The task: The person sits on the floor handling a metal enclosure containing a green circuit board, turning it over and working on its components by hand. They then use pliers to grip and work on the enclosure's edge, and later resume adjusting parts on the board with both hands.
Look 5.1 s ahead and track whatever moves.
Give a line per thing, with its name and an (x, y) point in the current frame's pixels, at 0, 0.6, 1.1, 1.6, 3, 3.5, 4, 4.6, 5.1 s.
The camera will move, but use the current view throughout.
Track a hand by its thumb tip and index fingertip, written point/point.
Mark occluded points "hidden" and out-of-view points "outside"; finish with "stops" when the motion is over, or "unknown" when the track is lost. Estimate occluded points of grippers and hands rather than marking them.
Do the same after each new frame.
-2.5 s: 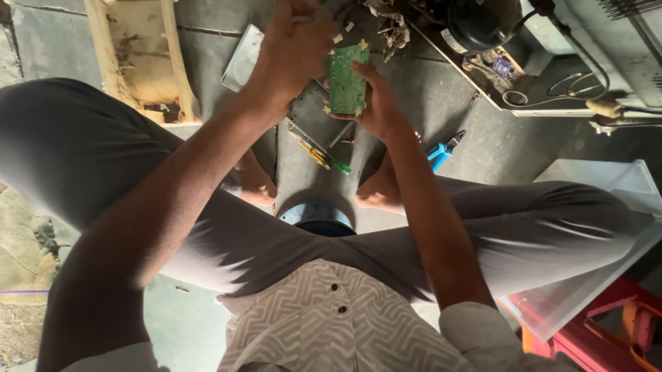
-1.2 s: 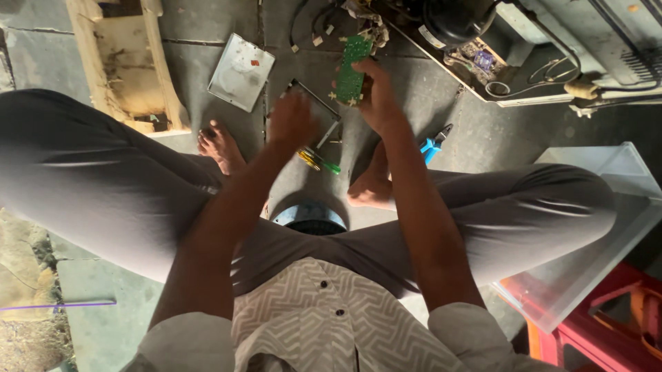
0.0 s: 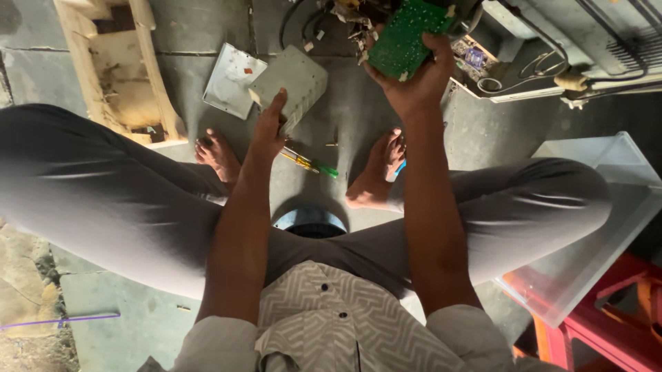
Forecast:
green circuit board: (408, 38) (407, 38) (367, 55) (335, 84) (299, 104) (300, 110) (304, 108) (305, 107) (320, 37)
grey metal enclosure: (291, 86) (310, 117) (303, 100) (305, 108) (301, 102) (302, 106) (304, 107) (307, 109) (310, 43)
left hand: (283, 83)/(294, 94) (302, 123)/(293, 141) (321, 126)/(324, 115) (308, 104)/(291, 91) (283, 93)/(279, 97) (287, 99)/(283, 105) (300, 106)/(285, 110) (309, 115)/(288, 110) (303, 51)/(286, 30)
right hand: (429, 38)/(401, 22) (427, 36)/(400, 21) (375, 44)/(358, 44) (310, 76)/(322, 75) (281, 106)/(303, 76) (278, 114)/(291, 83) (289, 103)/(302, 83) (295, 93)/(306, 72) (317, 33)/outside

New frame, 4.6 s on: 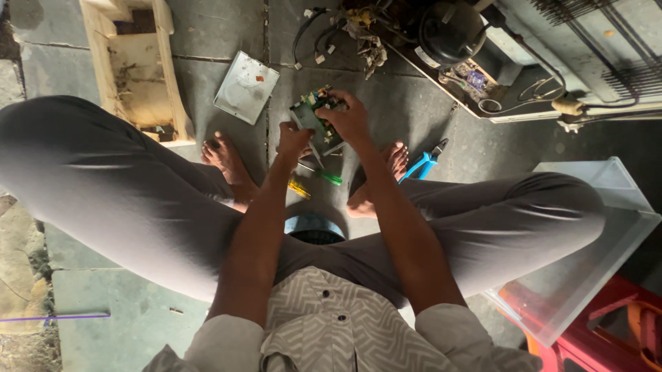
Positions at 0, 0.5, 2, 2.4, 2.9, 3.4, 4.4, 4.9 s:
green circuit board: (319, 118) (340, 53) (308, 3) (304, 9) (311, 16) (305, 15) (303, 18) (303, 20)
grey metal enclosure: (317, 120) (330, 58) outside outside outside outside outside outside
left hand: (319, 125)/(298, 120) (323, 65)/(307, 45) (311, 79)/outside (304, 82)/outside (315, 89)/outside (310, 80)/outside (308, 86)/outside (308, 86)/outside
right hand: (310, 104)/(321, 84) (339, 49)/(362, 20) (292, 63)/outside (293, 55)/outside (288, 55)/outside (292, 58)/(338, 6) stops

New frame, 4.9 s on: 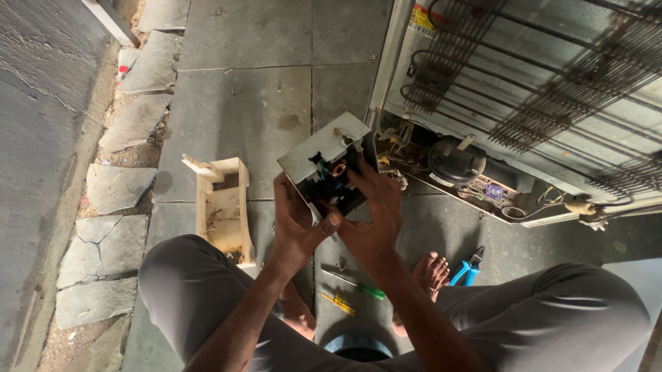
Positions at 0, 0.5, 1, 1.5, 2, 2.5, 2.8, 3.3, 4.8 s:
green circuit board: (334, 179) (334, 178) (334, 178) (320, 180) (321, 185) (331, 187) (341, 192) (345, 195) (348, 204)
grey metal enclosure: (328, 167) (327, 168) (329, 167) (313, 174) (316, 181) (326, 181) (335, 184) (341, 187) (343, 193)
left hand: (337, 217)/(306, 168) (336, 215)/(305, 168) (340, 215)/(307, 168) (314, 201)/(292, 169) (321, 198)/(288, 166) (328, 205)/(286, 156) (335, 214)/(293, 158) (339, 217)/(298, 160) (338, 230)/(308, 168)
right hand: (328, 202)/(353, 172) (323, 201)/(355, 169) (324, 201)/(351, 170) (318, 211)/(340, 166) (339, 196)/(342, 160) (352, 186)/(351, 166) (372, 170)/(386, 147) (370, 169)/(362, 162) (373, 177)/(364, 167)

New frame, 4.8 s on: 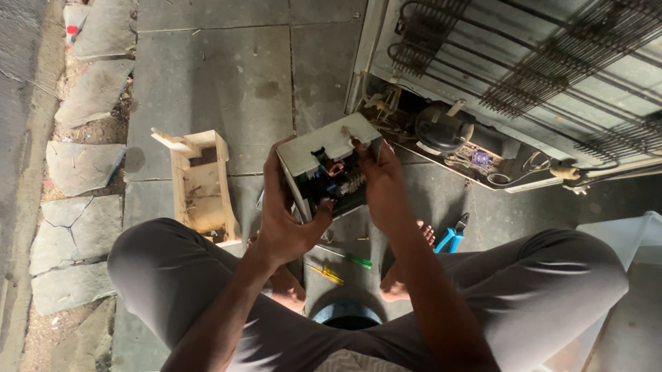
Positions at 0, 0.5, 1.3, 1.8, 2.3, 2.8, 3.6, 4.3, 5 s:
green circuit board: (334, 177) (336, 179) (337, 182) (332, 178) (340, 186) (369, 197) (350, 203) hidden hidden
grey metal enclosure: (329, 165) (331, 167) (335, 168) (328, 175) (344, 184) (365, 197) (353, 219) (361, 218) (370, 222)
left hand: (325, 205)/(289, 139) (327, 206)/(288, 141) (329, 205)/(294, 142) (313, 192)/(284, 130) (324, 175)/(307, 136) (352, 199)/(334, 155) (332, 177)/(348, 183) (358, 214)/(340, 175) (327, 184)/(343, 188)
right hand: (360, 147)/(351, 137) (361, 146)/(352, 138) (364, 148)/(354, 142) (363, 142)/(353, 138) (338, 236)/(328, 211) (344, 229)/(341, 219) (367, 265)/(347, 241) (391, 215)/(374, 195) (416, 178)/(393, 186)

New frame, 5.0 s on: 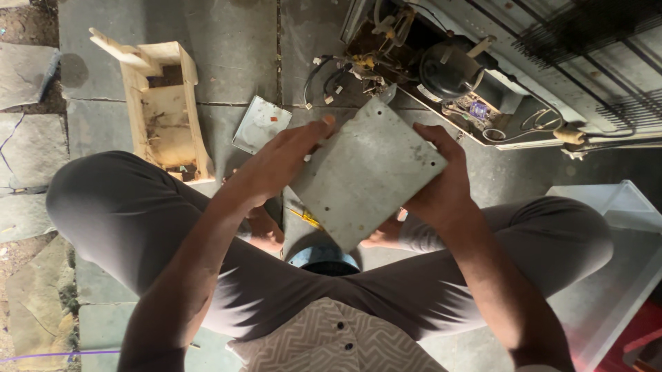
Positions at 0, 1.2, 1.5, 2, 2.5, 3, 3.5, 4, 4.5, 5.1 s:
grey metal enclosure: (367, 173) (382, 134) (390, 132) (398, 138) (419, 143) (379, 174) (377, 174) (380, 176) (392, 187) (388, 192)
left hand: (326, 125)/(339, 131) (341, 152)/(343, 102) (349, 169)/(348, 102) (351, 175)/(352, 108) (364, 188)/(369, 113) (349, 156)/(347, 95) (348, 166)/(342, 90) (347, 157)/(344, 94) (345, 165)/(352, 107) (343, 165)/(356, 113)
right hand: (424, 126)/(397, 133) (467, 117)/(400, 110) (414, 162)/(390, 145) (409, 189)/(390, 167) (429, 203)/(403, 176) (395, 218)/(378, 173) (393, 219)/(379, 176) (396, 220)/(381, 174) (414, 233)/(394, 186) (420, 234)/(395, 189)

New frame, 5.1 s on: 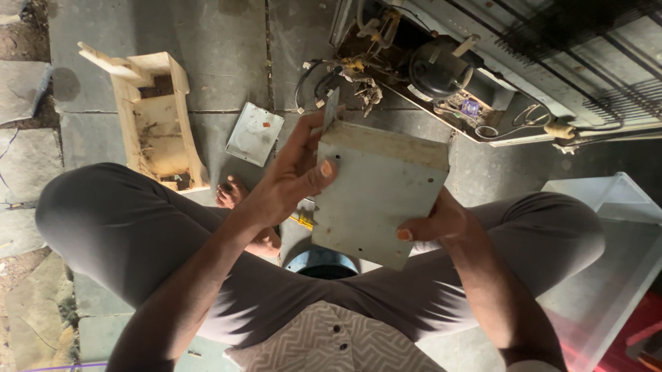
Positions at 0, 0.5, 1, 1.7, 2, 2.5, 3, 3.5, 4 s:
grey metal enclosure: (378, 193) (370, 199) (372, 202) (372, 202) (366, 194) (359, 177) (357, 181) (353, 184) (352, 183)
left hand: (327, 167)/(341, 115) (334, 166)/(346, 122) (331, 163)/(348, 125) (337, 171)/(345, 125) (326, 167)/(330, 118) (316, 157)/(315, 102) (315, 145)/(317, 113) (307, 130)/(318, 123) (311, 126)/(316, 131)
right hand: (412, 234)/(386, 189) (408, 232)/(384, 191) (401, 233)/(383, 188) (405, 238)/(384, 189) (394, 216)/(377, 173) (386, 188)/(381, 144) (385, 190)/(385, 148) (384, 172)/(373, 141) (401, 165)/(372, 156)

